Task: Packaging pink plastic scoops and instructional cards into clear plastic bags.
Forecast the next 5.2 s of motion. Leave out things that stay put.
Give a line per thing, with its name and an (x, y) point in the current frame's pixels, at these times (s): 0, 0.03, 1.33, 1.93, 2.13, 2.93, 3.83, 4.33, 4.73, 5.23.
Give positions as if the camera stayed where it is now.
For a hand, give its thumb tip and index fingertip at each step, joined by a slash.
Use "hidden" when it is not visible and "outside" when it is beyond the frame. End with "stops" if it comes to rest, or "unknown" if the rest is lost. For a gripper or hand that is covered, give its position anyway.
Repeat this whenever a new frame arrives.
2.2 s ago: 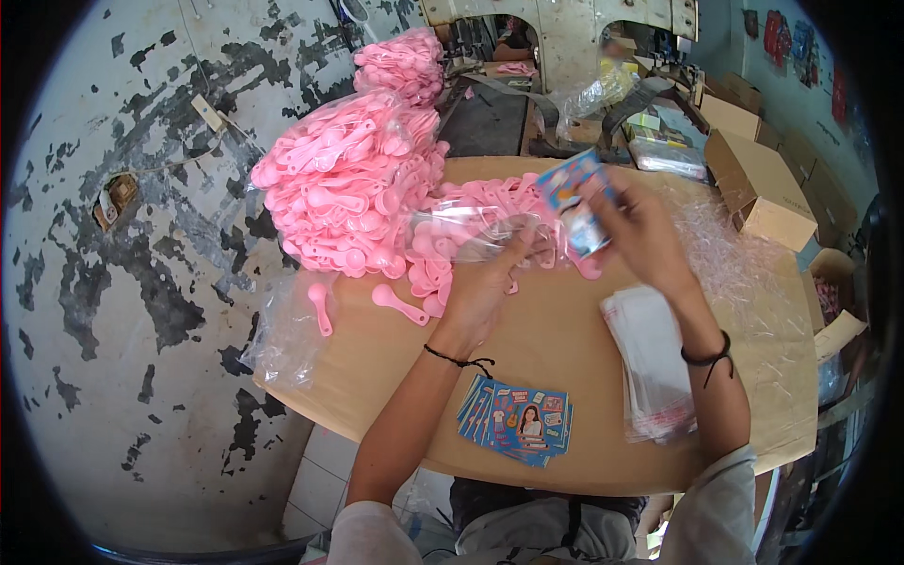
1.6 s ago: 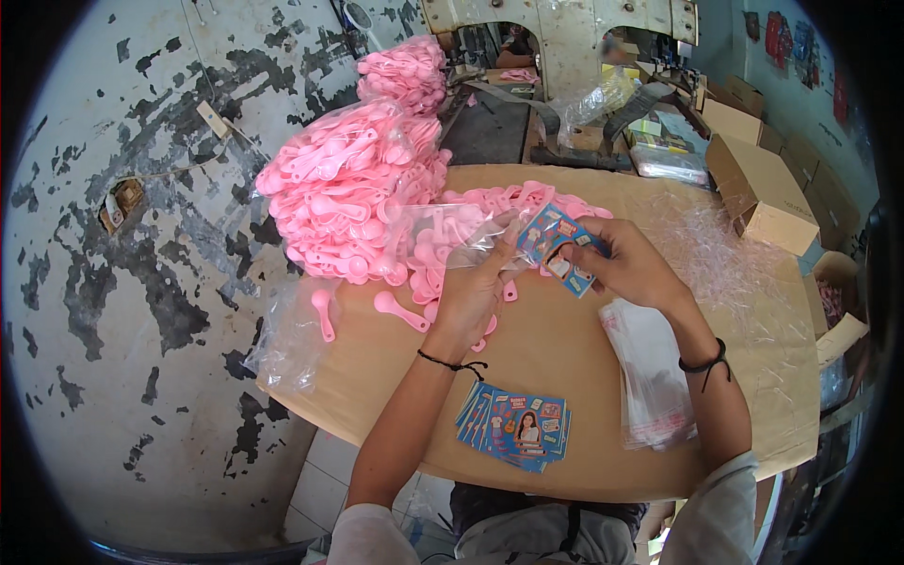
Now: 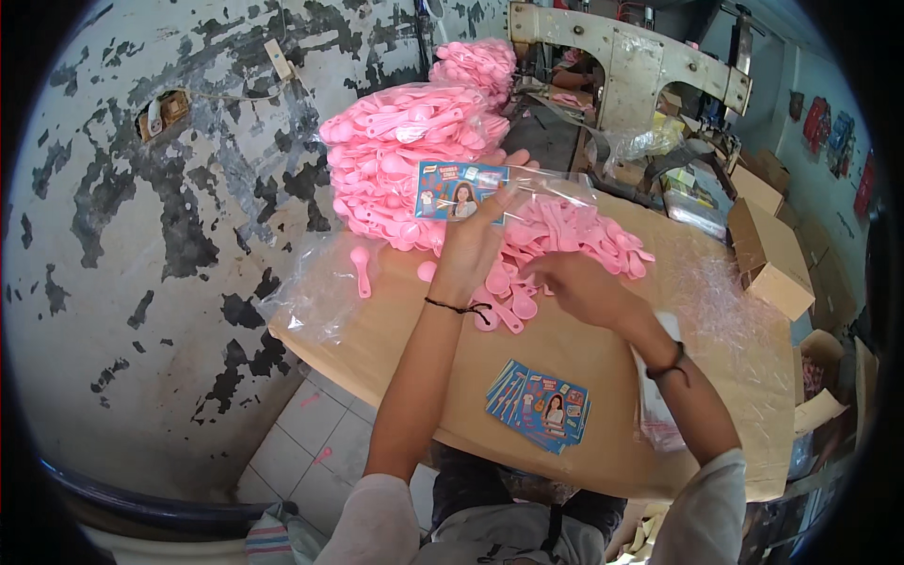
blue illustrated card with yellow back: (460, 192) (462, 191) (529, 245) (654, 245) (640, 262) (584, 323) (582, 333) (566, 332) (587, 313) (592, 306)
clear plastic bag: (501, 195) (503, 194) (559, 247) (660, 231) (607, 281) (593, 302) (587, 313) (574, 319) (589, 302) (593, 297)
pink plastic scoop: (523, 297) (523, 297) (605, 250) (650, 238) (641, 251) (605, 298) (593, 291) (588, 301) (593, 285) (600, 264)
thin clear adhesive backing strip: hidden hidden hidden hidden hidden hidden (646, 239) (700, 221) hidden hidden
left hand: (511, 193)/(507, 162) (510, 194)/(505, 161) (562, 234)/(559, 211) (596, 267)/(582, 216) (618, 300)/(609, 247) (587, 253)/(597, 252) (582, 256)/(591, 256) (582, 271)/(592, 277) (584, 248)/(599, 258) (585, 256)/(591, 250)
right hand: (547, 277)/(536, 270) (537, 284)/(525, 276) (610, 254)/(601, 249) (676, 211)/(678, 212) (622, 242)/(622, 240) (617, 252)/(614, 239) (673, 226)/(667, 226) (703, 241)/(696, 225) (597, 275)/(595, 266) (615, 260)/(604, 254)

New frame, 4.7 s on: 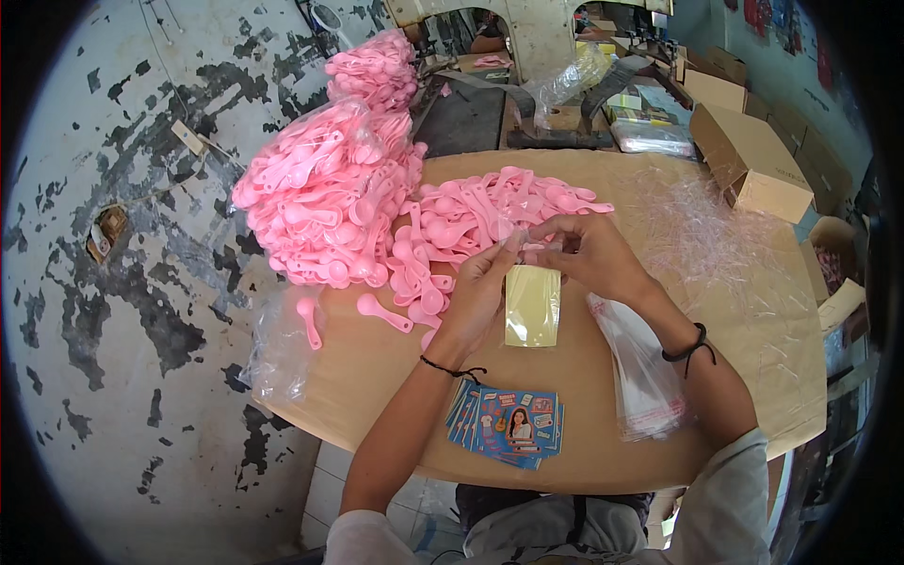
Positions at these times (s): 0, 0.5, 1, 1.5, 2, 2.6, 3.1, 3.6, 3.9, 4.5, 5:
blue illustrated card with yellow back: (533, 305) (535, 297) (521, 309) (524, 321) (525, 324) (560, 296) hidden hidden hidden hidden hidden
clear plastic bag: (533, 291) (533, 286) (522, 301) (525, 312) (525, 315) (559, 288) hidden hidden hidden hidden hidden
pink plastic scoop: (533, 270) (530, 247) (529, 259) (534, 268) (530, 268) hidden hidden hidden hidden hidden hidden
blue illustrated card with yellow back: (518, 422) (518, 422) (518, 422) (518, 422) (518, 422) (518, 422) (518, 422) (518, 422) (518, 422) (518, 422) (517, 399)
clear plastic bag: hidden hidden hidden hidden hidden hidden (650, 357) (656, 364) (646, 357) (547, 268) (424, 210)
left hand: (506, 234)/(531, 236) (507, 244)/(518, 231) (497, 262)/(512, 245) (489, 274)/(513, 256) (482, 267)/(508, 263) (520, 268)/(500, 242) (590, 351)/(607, 333) (625, 387)/(645, 371) (627, 393)/(643, 368) (525, 224)/(542, 204) (438, 202)/(457, 199)
right hand: (531, 259)/(530, 246) (546, 237)/(534, 231) (571, 265)/(549, 267) (580, 273)/(551, 275) (583, 271)/(555, 273) (580, 261)/(595, 261) (789, 503)/(806, 481) (675, 355)/(681, 344) (689, 334)/(693, 339) (554, 266)/(560, 273) (527, 400)/(537, 382)

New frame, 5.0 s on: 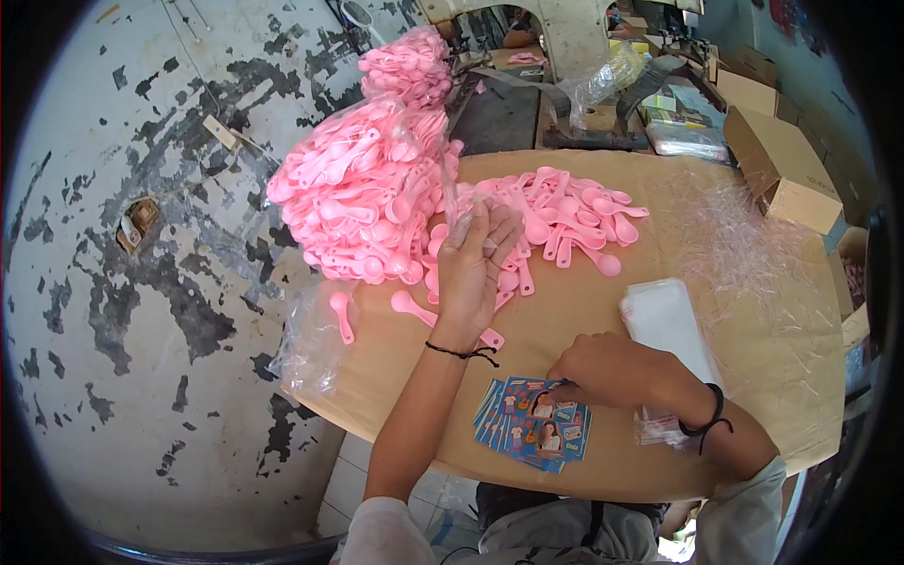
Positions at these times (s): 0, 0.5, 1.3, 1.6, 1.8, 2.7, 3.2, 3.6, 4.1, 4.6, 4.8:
blue illustrated card with yellow back: (545, 401) (572, 249) (570, 257) (565, 247) (559, 262) (383, 234) (437, 239) (510, 257) (541, 292) (568, 325) (549, 326)
clear plastic bag: (463, 212) (481, 229) (474, 213) (535, 241) (562, 271) (407, 233) (464, 238) (538, 251) (555, 276) (570, 298) (553, 295)
pink plastic scoop: hidden hidden hidden (471, 330) (471, 330) (489, 329) (561, 231) (559, 249) (560, 270) (560, 286) (545, 284)
left hand: (477, 204)/(495, 201) (499, 215)/(522, 209) (542, 233)/(558, 231) (576, 250)/(581, 222) (563, 240)/(567, 199) (410, 225)/(403, 189) (465, 230)/(476, 187) (527, 252)/(539, 222) (596, 314)/(570, 228) (567, 289)/(576, 269) (530, 249)/(547, 237)
right hand: (556, 404)/(566, 386) (586, 252)/(580, 252) (582, 262)/(581, 267) (584, 256)/(577, 254) (581, 257)/(578, 258) (496, 326)/(490, 308) (597, 227)/(588, 227) (590, 234)/(590, 229) (611, 226)/(615, 225) (572, 230)/(574, 230) (567, 235)/(568, 224)

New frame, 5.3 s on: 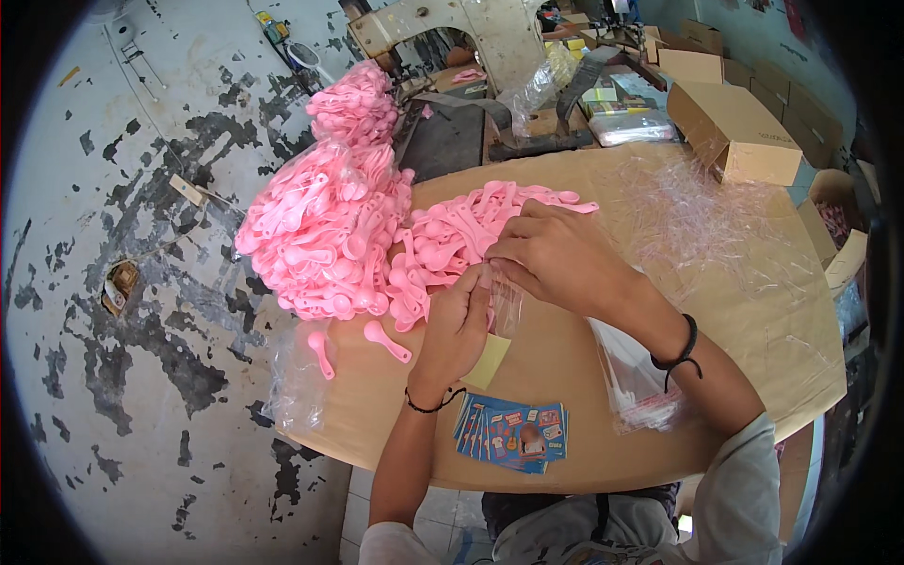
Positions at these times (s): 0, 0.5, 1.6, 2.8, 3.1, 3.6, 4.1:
blue illustrated card with yellow back: (483, 360) (500, 355) (490, 370) (486, 337) (500, 342) (529, 323) (527, 307)
clear plastic bag: (493, 328) (505, 320) (496, 333) (480, 316) (502, 321) (525, 306) (525, 299)
pink plastic scoop: (489, 321) (501, 314) hidden (470, 294) (490, 298) (510, 282) (506, 268)
thin clear adhesive backing strip: hidden hidden (501, 256) (644, 220) hidden hidden hidden
left hand: (486, 277)/(496, 273) (492, 273)/(500, 263) (489, 271)/(496, 261) (441, 254)/(461, 242) (481, 263)/(500, 264) (490, 258)/(513, 247) (489, 257)/(502, 248)
right hand: (505, 271)/(505, 255) (529, 243)/(527, 228) (521, 247)/(515, 234) (627, 172)/(614, 169) (692, 152)/(681, 134) (529, 297)/(523, 282) (521, 270)/(513, 257)

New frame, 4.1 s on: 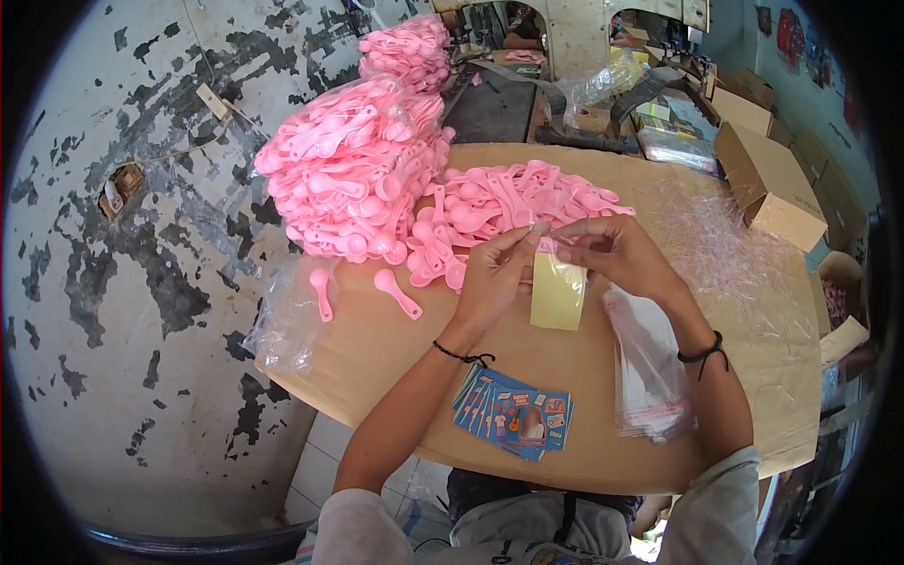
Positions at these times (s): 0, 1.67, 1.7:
blue illustrated card with yellow back: (558, 291) (767, 363) (793, 403)
clear plastic bag: (558, 282) (770, 354) (796, 394)
left hand: (535, 231)/(545, 226) (553, 280)/(555, 257) (565, 288)/(568, 268)
right hand: (563, 252)/(555, 238) (797, 306)/(792, 291) (820, 358)/(820, 341)

